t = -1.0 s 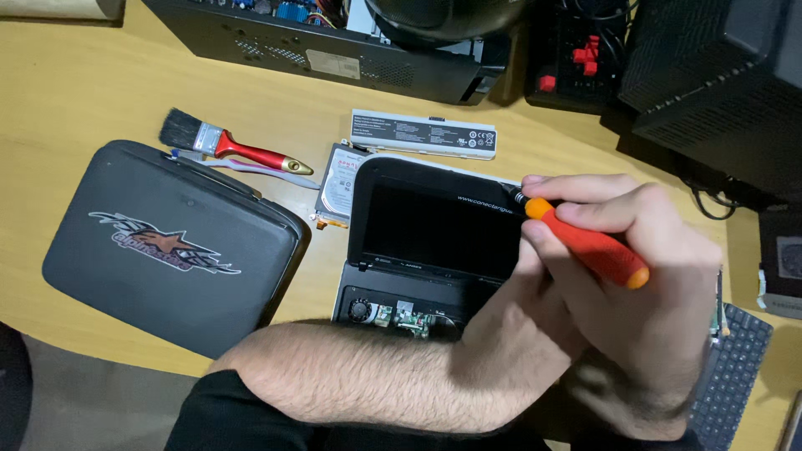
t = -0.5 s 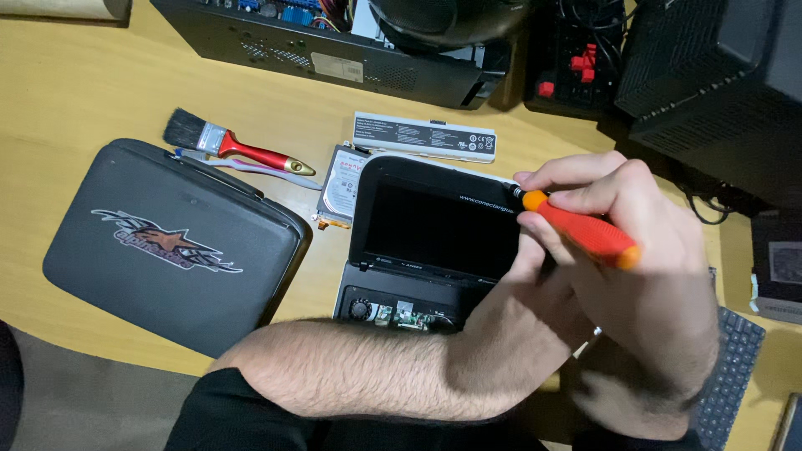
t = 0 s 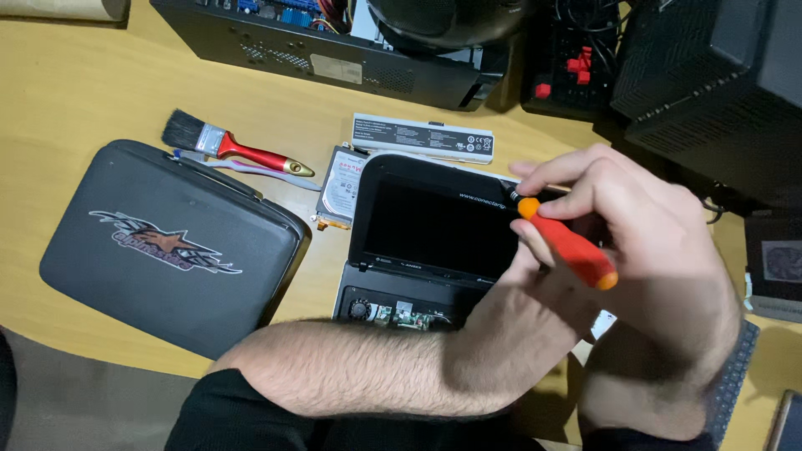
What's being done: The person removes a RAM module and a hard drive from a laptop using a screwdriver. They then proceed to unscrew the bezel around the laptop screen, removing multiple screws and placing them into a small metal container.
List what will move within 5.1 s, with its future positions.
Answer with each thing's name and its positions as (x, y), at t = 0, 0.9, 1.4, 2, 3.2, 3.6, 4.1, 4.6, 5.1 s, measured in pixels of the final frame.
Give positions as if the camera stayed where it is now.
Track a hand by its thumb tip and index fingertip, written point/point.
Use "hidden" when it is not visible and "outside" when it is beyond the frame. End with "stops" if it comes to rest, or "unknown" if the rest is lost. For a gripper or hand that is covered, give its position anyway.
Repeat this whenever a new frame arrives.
red and orange screwdriver: (564, 241) (598, 184) (677, 199) (625, 200) (488, 215) (527, 151) (518, 137) (493, 203) (496, 201)
small black and white laptop: (434, 266) (434, 268) (432, 275) (420, 279) (412, 273) stops
left hand: (563, 274)/(594, 241) (582, 282)/(616, 254) (585, 248)/(592, 218) (559, 257)/(553, 205) (512, 273)/(546, 219) (535, 249)/(545, 207) (535, 263)/(544, 222) (546, 284)/(549, 247) (543, 286)/(543, 253)
right hand: (518, 231)/(547, 224) (540, 193)/(578, 175) (610, 181)/(664, 173) (555, 178)/(590, 162) (454, 200)/(446, 186) (471, 170)/(468, 161) (461, 164)/(462, 156) (435, 215)/(431, 198) (437, 201)/(435, 191)

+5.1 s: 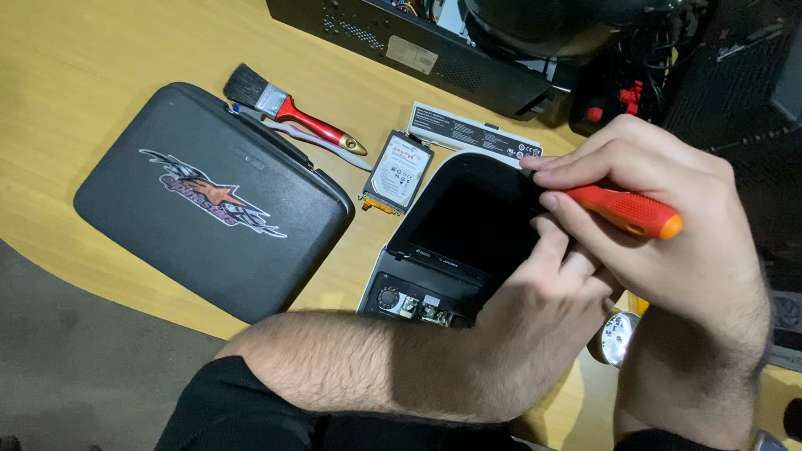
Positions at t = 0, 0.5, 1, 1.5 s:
red and orange screwdriver: (605, 204) (570, 207) (651, 186) (720, 273)
small black and white laptop: (459, 266) (457, 266) (458, 269) (488, 286)
left hand: (597, 296)/(597, 265) (572, 279)/(612, 236) (605, 259)/(614, 228) (562, 255)/(568, 192)
right hand: (539, 196)/(541, 186) (529, 199)/(529, 183) (587, 173)/(596, 167) (680, 239)/(693, 235)

